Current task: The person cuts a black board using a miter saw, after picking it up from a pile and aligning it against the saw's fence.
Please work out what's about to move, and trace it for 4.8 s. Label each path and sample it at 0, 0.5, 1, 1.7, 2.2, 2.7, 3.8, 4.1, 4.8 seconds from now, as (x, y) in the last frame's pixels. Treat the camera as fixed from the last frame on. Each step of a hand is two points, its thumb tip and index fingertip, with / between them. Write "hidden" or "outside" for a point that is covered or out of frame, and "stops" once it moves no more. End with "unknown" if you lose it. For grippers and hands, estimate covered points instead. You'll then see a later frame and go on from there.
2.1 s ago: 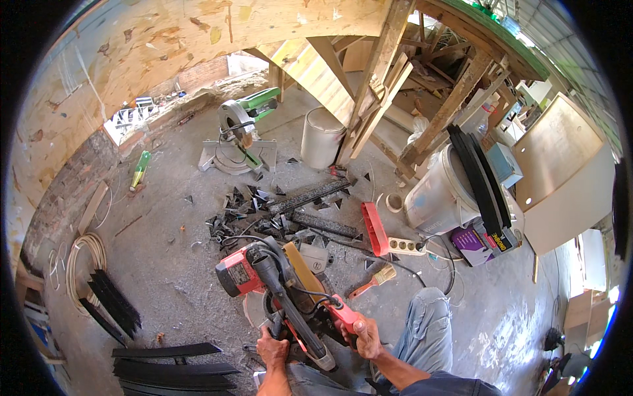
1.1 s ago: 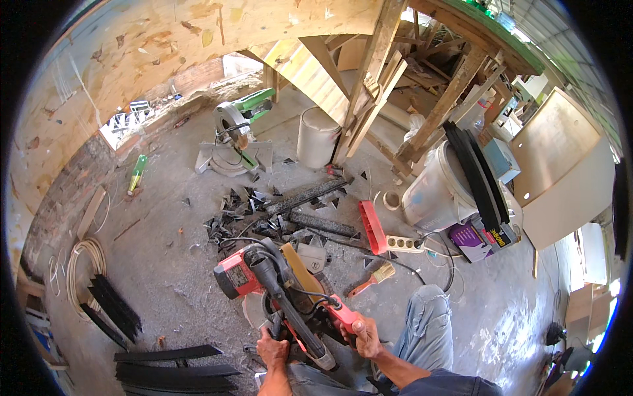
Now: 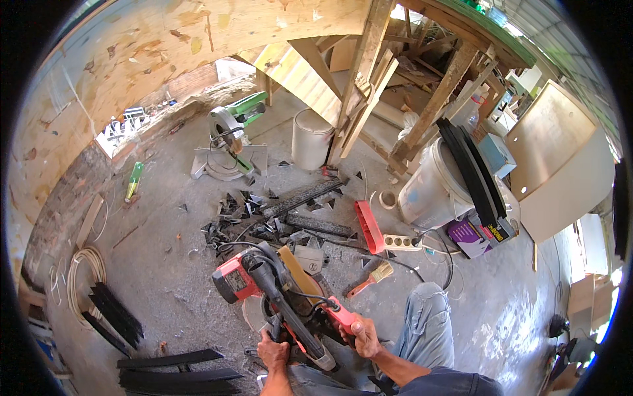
red and black miter saw: (287, 303) (286, 303) (278, 303) (272, 298) (266, 302) (270, 294) (275, 284) (277, 288) (279, 290)
long black board: (276, 328) (274, 328) (273, 335) (276, 367) (265, 376) (263, 370) (240, 382) outside outside
left hand: (283, 340)/(268, 335) (279, 343)/(267, 335) (276, 342)/(265, 334) (270, 338)/(260, 331) (260, 352)/(239, 356) (266, 378)/(257, 378) (241, 387)/(231, 380) outside outside
right hand: (357, 322)/(342, 328) (356, 324)/(341, 330) (351, 326)/(341, 332) (327, 335)/(336, 324) (326, 333)/(332, 323) (327, 326)/(332, 318) (281, 244)/(284, 246) (288, 244)/(290, 244) (308, 250)/(320, 230)

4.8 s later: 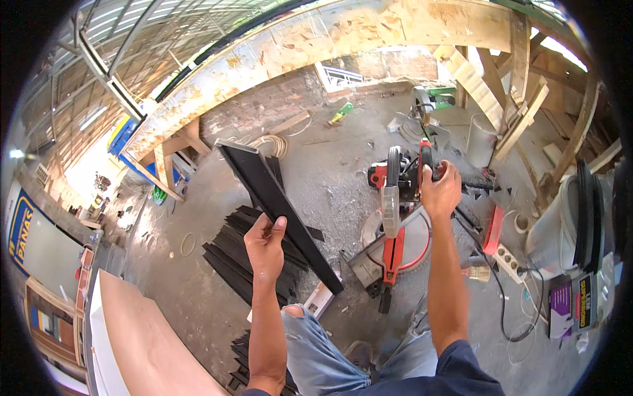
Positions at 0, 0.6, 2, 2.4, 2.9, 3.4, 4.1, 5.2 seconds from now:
long black board: (282, 216) (334, 191) (316, 189) (280, 196) (276, 234) (289, 236) (280, 236) (280, 236)
left hand: (284, 217)/(278, 231) (314, 186)/(307, 203) (342, 245)/(336, 237) (302, 215)/(299, 215) (296, 231)/(297, 233) (286, 234)/(282, 234) (251, 304)/(247, 312) (258, 294)/(253, 296)
right hand: (426, 168)/(442, 167) (390, 184)/(398, 175) (342, 219)/(347, 207) (415, 173)/(421, 160) (420, 176)/(421, 169) (425, 175)/(426, 170) (425, 173)/(426, 168) (420, 178)/(421, 170)

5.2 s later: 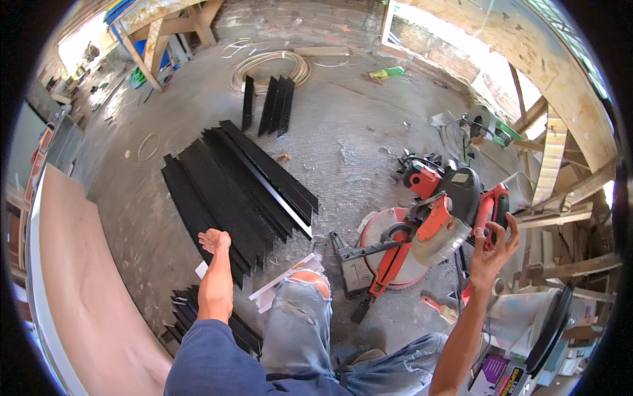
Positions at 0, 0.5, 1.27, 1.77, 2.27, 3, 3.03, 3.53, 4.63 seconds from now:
long black board: (192, 220) (201, 226) (179, 201) (142, 148) (158, 137) (323, 275) (323, 275) (332, 272) (344, 271)
left hand: (219, 236)/(211, 237) (218, 229)/(216, 230) (173, 193)/(175, 206) (165, 162)/(164, 169) (192, 192)/(181, 185) (260, 285)/(261, 274) (261, 283)/(261, 273) (272, 271)/(270, 261) (286, 268)/(289, 263)
right hand: (483, 231)/(490, 225) (477, 232)/(489, 225) (486, 230)/(492, 221) (514, 227)/(507, 215) (365, 246)/(410, 206) (345, 260)/(342, 265) (348, 261)/(345, 266) (369, 254)/(374, 260) (370, 252)/(367, 260)

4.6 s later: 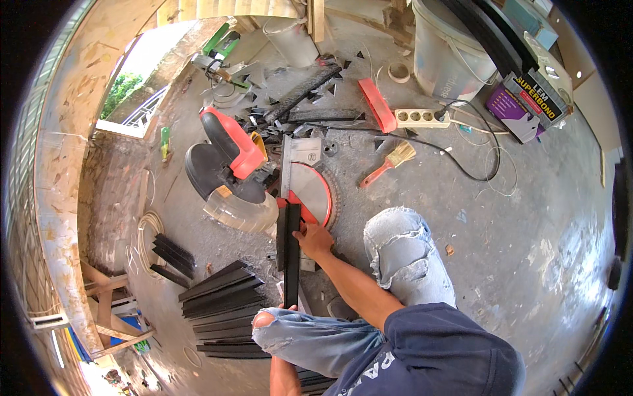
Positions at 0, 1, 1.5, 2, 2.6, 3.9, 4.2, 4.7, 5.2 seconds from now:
long black board: (292, 272) (292, 271) (293, 272) (293, 273) (294, 271) (292, 306) (290, 305) hidden hidden
left hand: (280, 314)/(282, 306) (291, 278)/(281, 259) (291, 274)/(287, 261) (289, 274)/(285, 261) (289, 247)/(277, 243) (297, 243)/(297, 246) (293, 241)/(294, 246) (286, 247)/(283, 252) (290, 246)/(285, 252)
right hand: (294, 232)/(304, 234) (292, 236)/(303, 240) (293, 237)/(305, 241) (294, 236)/(304, 241) (294, 237)/(306, 240) (309, 236)/(310, 230) (310, 237)/(314, 231) (300, 237)/(307, 240) (301, 237)/(308, 238)

